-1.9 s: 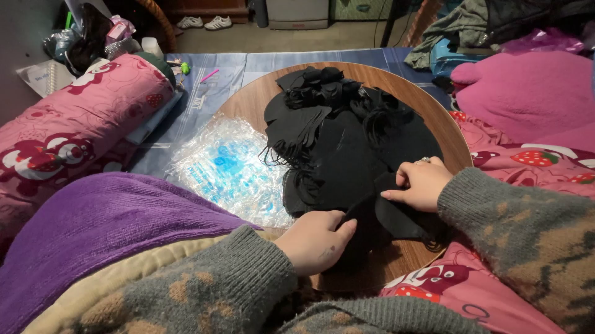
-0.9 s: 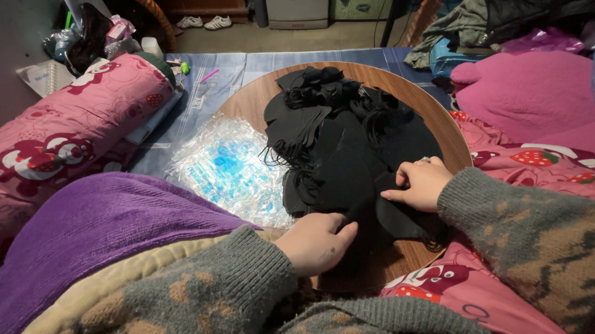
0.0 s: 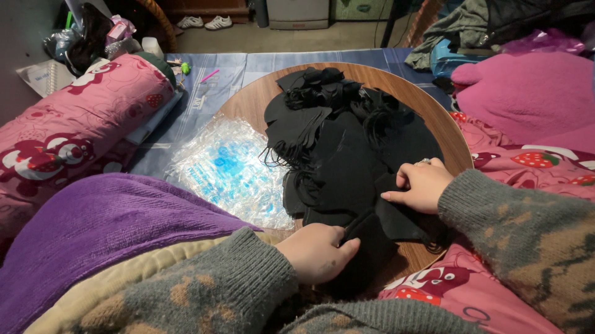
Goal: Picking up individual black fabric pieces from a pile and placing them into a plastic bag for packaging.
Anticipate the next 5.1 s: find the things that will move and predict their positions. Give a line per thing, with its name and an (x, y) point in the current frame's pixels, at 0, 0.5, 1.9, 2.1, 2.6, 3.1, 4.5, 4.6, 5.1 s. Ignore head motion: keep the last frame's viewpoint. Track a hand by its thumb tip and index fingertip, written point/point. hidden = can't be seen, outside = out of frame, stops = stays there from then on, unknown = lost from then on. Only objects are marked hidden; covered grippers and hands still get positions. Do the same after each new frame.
left hand: (353, 243)/(340, 257) (354, 243)/(340, 259) (351, 255)/(337, 258) (352, 255)/(336, 260) stops

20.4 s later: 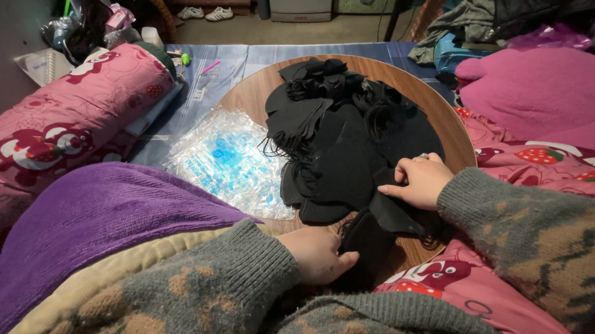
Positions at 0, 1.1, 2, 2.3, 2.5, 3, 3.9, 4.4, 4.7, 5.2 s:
stack of black fabric masks: (363, 249) (362, 247) (346, 175) (357, 180) (363, 180) (363, 172) (350, 165) (349, 166) (349, 169) (311, 169)
black fabric mask: (397, 209) (400, 211) (379, 177) (376, 186) (376, 186) hidden hidden hidden hidden hidden
black fabric mask: hidden hidden (407, 219) (407, 219) (407, 219) (407, 219) (407, 219) (407, 219) (407, 219) (398, 207)
left hand: (353, 256)/(327, 265) (349, 244)/(335, 251) (334, 167)/(340, 181) (344, 161)/(349, 177) (345, 169)/(353, 181) (372, 166)/(369, 181) (343, 194)/(353, 180) (349, 189)/(354, 181) (350, 192)/(353, 178) (307, 159)/(310, 172)
right hand: (384, 191)/(404, 186) (388, 192)/(409, 192) (387, 139)/(386, 121) (370, 155)/(365, 141) (365, 152)/(364, 140) (368, 139)/(365, 126) (341, 171)/(339, 132) (344, 172)/(339, 133) (344, 171)/(342, 153) (394, 207)/(407, 185)

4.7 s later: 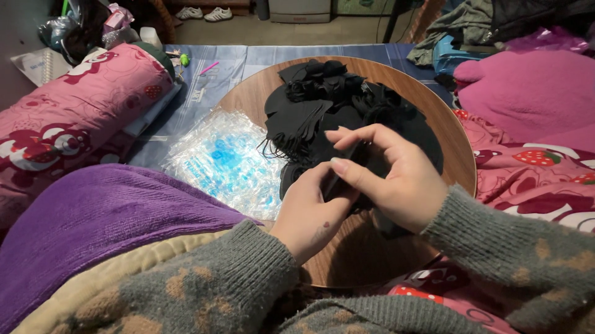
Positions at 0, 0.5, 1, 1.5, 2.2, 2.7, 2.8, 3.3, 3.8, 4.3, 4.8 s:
stack of black fabric masks: (350, 170) (311, 169) (314, 169) (327, 168) (345, 173) (344, 176) (344, 176) (335, 167) (321, 165) (318, 163) (298, 157)
black fabric mask: (394, 224) (398, 208) (397, 206) (378, 162) (355, 170) hidden hidden hidden hidden hidden hidden
left hand: (350, 193)/(353, 179) (307, 160)/(309, 173) (312, 158)/(314, 170) (319, 152)/(347, 170) (344, 150)/(373, 174) (347, 163)/(362, 177) (338, 161)/(357, 178) (302, 148)/(331, 158) (289, 148)/(325, 155) (285, 147)/(319, 155) (277, 135)/(296, 154)
right hand: (344, 172)/(342, 154) (394, 207)/(407, 185) (394, 201)/(406, 174) (395, 134)/(385, 126) (363, 152)/(361, 140) (353, 162)/(346, 137) (355, 164)/(345, 135) (379, 157)/(367, 140) (360, 176)/(345, 175) (395, 150)/(391, 115) (366, 187)/(378, 162)

